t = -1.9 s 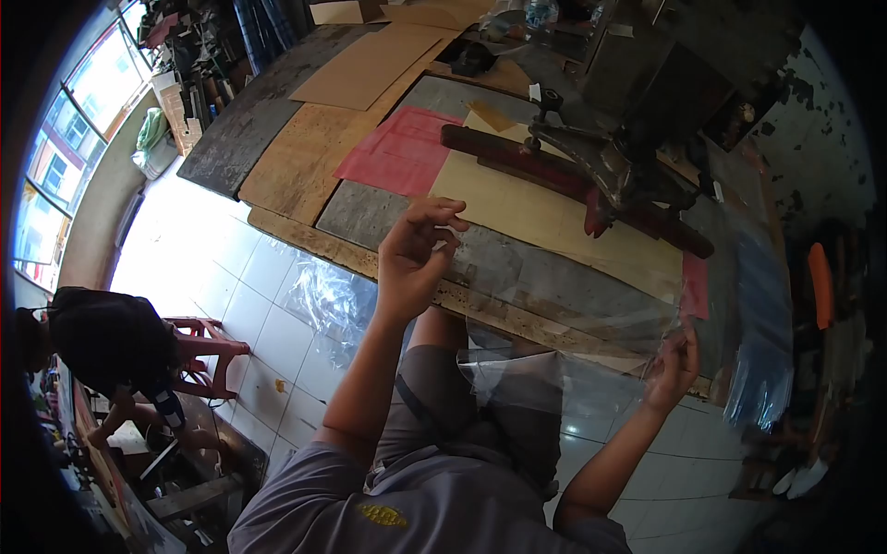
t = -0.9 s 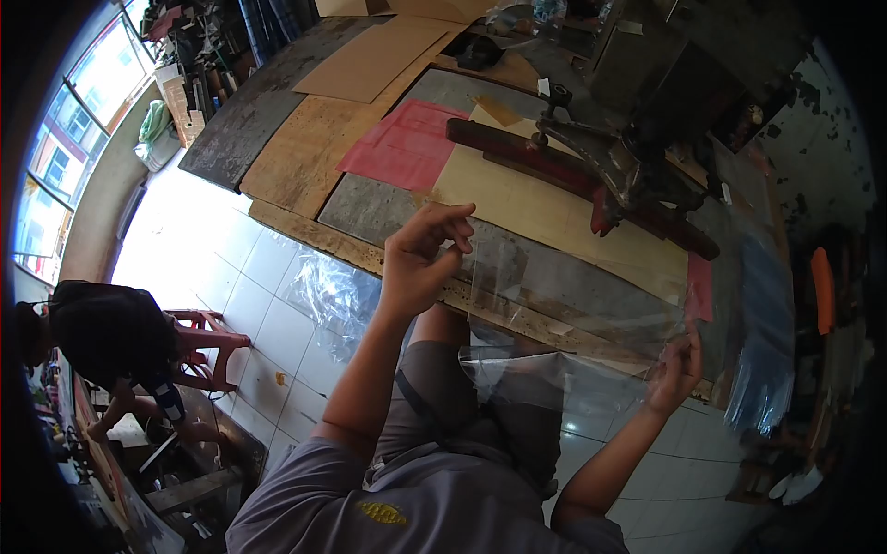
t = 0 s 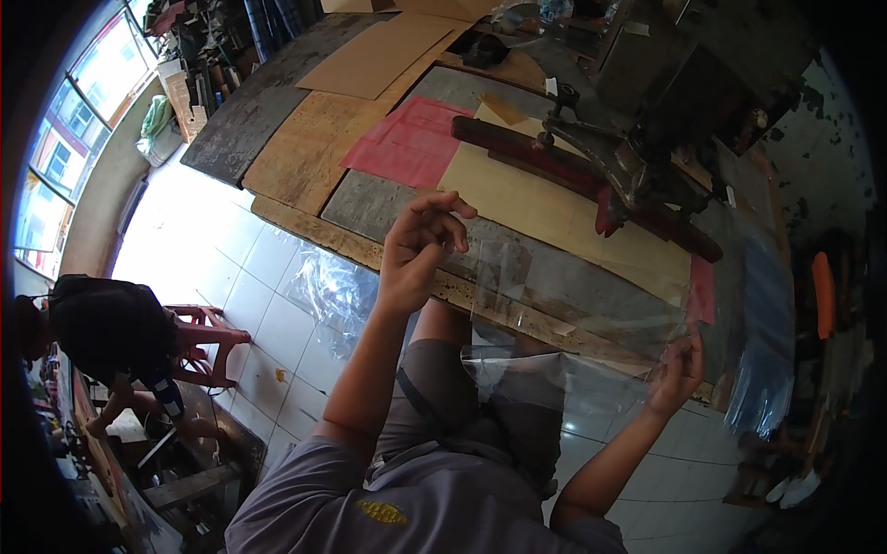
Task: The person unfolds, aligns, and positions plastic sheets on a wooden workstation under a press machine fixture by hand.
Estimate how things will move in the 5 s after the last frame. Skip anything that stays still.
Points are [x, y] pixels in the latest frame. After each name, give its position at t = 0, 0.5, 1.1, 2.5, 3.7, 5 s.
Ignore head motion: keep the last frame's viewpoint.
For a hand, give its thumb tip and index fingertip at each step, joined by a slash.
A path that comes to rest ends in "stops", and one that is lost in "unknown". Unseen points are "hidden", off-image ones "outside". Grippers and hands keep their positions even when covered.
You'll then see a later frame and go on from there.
left hand: [442, 251]/[450, 191] [452, 255]/[455, 191] [454, 258]/[456, 189] stops

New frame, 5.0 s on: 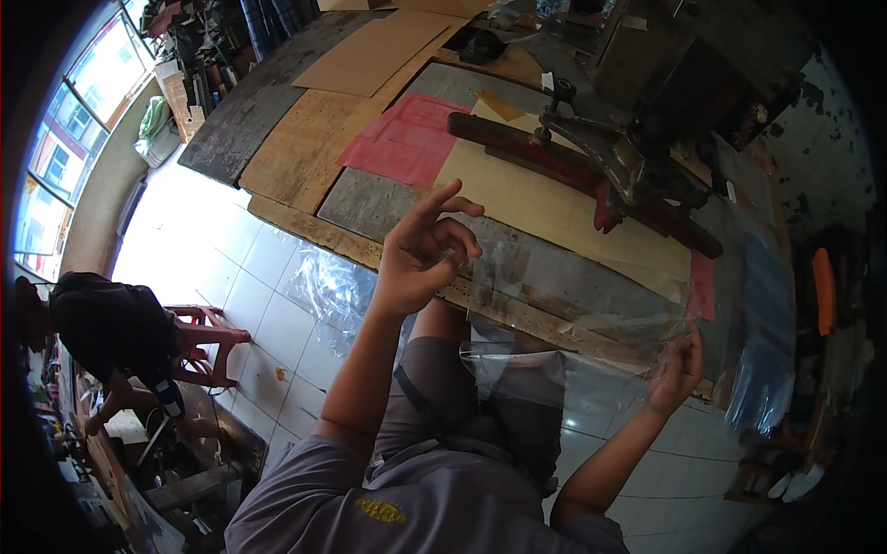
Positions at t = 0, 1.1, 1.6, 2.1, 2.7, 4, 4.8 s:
clear plastic sheet: [567, 330] [568, 330] [568, 330] [567, 330] [566, 329] [566, 332] [532, 394]
left hand: [455, 258]/[453, 180] [450, 260]/[454, 179] [451, 259]/[456, 180] [450, 261]/[455, 182] [463, 263]/[458, 185] [521, 353]/[545, 309] [532, 442]/[544, 422]
right hand: [672, 347]/[686, 319] [672, 347]/[686, 318] [673, 347]/[687, 318] [673, 348]/[687, 319] [672, 347]/[687, 319] [655, 350]/[671, 324] [566, 434]/[579, 420]

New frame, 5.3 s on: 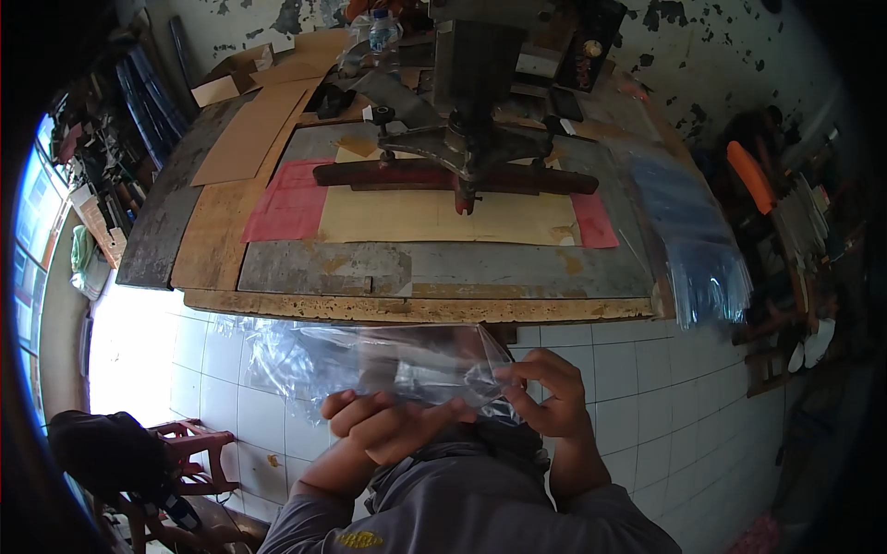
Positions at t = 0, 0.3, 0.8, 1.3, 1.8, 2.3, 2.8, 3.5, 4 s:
clear plastic sheet: [423, 367] [420, 361] [448, 383] [471, 382] [477, 365] [489, 338] [468, 319] [462, 314] [467, 312]
left hand: [459, 412]/[443, 405] [484, 369]/[477, 359] [501, 368]/[501, 345] [486, 366]/[493, 339] [447, 352]/[446, 339] [386, 304]/[387, 297] [384, 256]/[382, 235] [382, 253]/[381, 248] [380, 251]/[380, 245]
right hand: [507, 392]/[502, 370] [522, 374]/[553, 331] [498, 362]/[503, 338] [509, 350]/[515, 334] [541, 310]/[540, 305] [600, 263]/[590, 262] [567, 234]/[557, 240] [566, 236]/[560, 239] [569, 237]/[566, 238]

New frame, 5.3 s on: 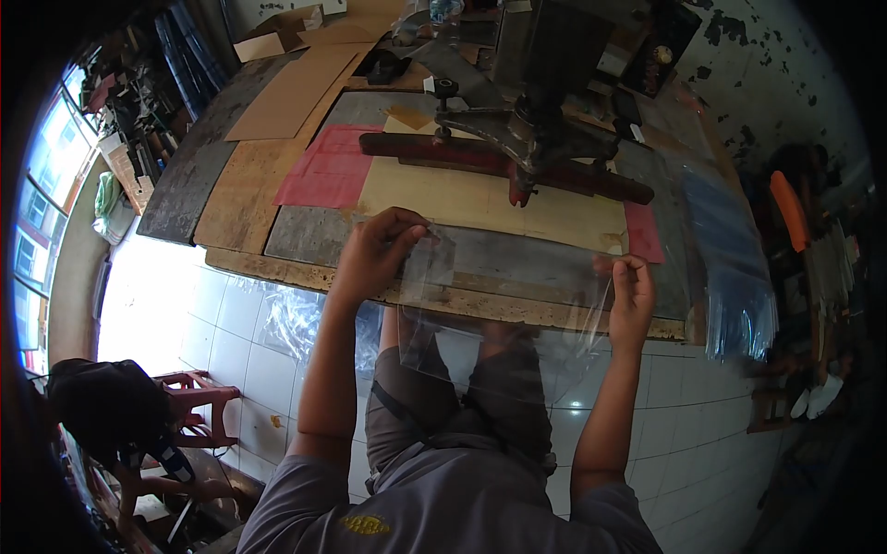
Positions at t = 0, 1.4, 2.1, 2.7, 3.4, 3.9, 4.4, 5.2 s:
clear plastic sheet: [502, 316] [505, 314] [504, 315] [504, 318] [508, 308] [516, 340] [511, 320] [507, 304]
left hand: [422, 230]/[419, 229] [423, 232]/[420, 229] [423, 233]/[419, 231] [420, 245]/[419, 243] [416, 293]/[416, 292] [398, 263]/[398, 259] [390, 236]/[394, 227] [405, 228]/[407, 223]
right hand: [620, 262]/[613, 261] [615, 274]/[609, 276] [617, 273]/[609, 277] [614, 280]/[608, 281] [603, 323]/[604, 313] [644, 294]/[637, 298] [644, 272]/[633, 276] [637, 256]/[627, 261]

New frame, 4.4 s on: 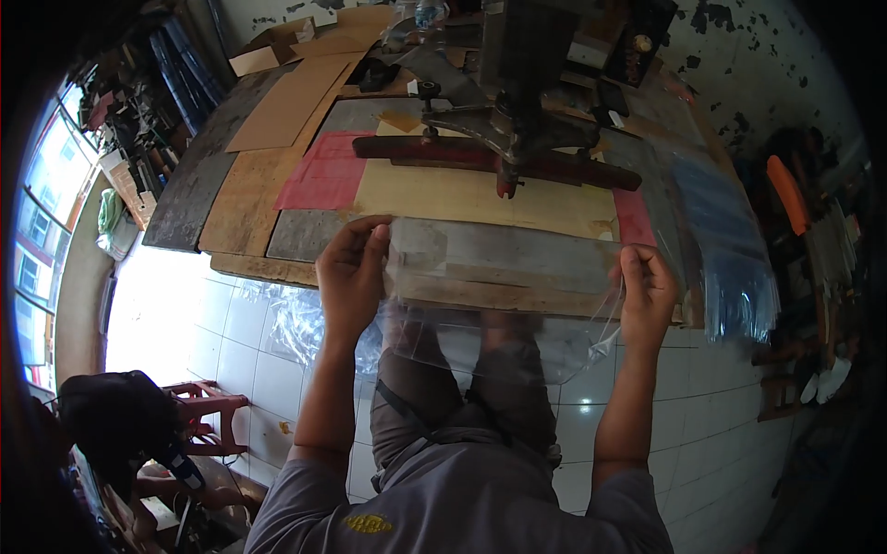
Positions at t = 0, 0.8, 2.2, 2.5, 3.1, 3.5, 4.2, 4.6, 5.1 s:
clear plastic sheet: [499, 302] [496, 288] [494, 271] [493, 263] [486, 260] [489, 253] stops
left hand: [381, 228]/[385, 220] [395, 220]/[398, 216] [412, 186]/[413, 183] [411, 191]/[412, 188] [411, 192]/[409, 190] [414, 184]/[415, 179] stops
right hand: [629, 250]/[619, 256] [622, 237]/[614, 242] [571, 196]/[579, 194] [576, 200]/[576, 196] [574, 207]/[571, 198] [577, 200]/[574, 189] stops

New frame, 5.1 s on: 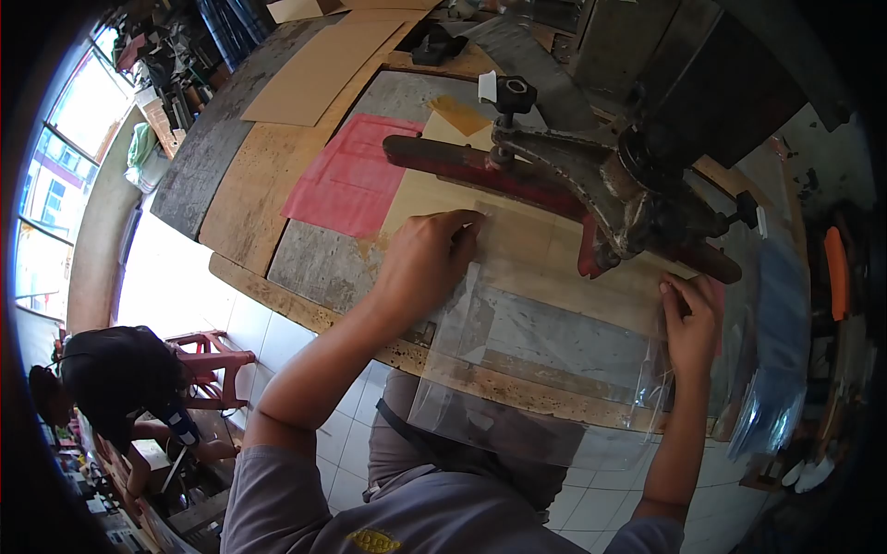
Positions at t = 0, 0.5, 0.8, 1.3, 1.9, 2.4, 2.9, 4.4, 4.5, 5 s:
clear plastic sheet: [547, 339] [551, 339] [552, 338] [565, 337] [568, 335] [566, 336] [559, 330] [560, 336] [561, 336] [562, 344]
left hand: [473, 229]/[474, 218] [477, 223]/[478, 214] [478, 222]/[478, 212] [479, 226]/[482, 216] [482, 227]/[485, 216] [481, 226]/[484, 216] [478, 223]/[478, 215] [482, 225]/[481, 212] [480, 224]/[481, 212] [475, 253]/[474, 237]
right hand: [668, 289]/[670, 275] [672, 286]/[674, 274] [673, 285]/[674, 275] [672, 285]/[674, 275] [673, 282]/[674, 273] [674, 282]/[675, 273] [672, 283]/[675, 271] [675, 285]/[677, 273] [675, 285]/[677, 273] [679, 304]/[680, 289]

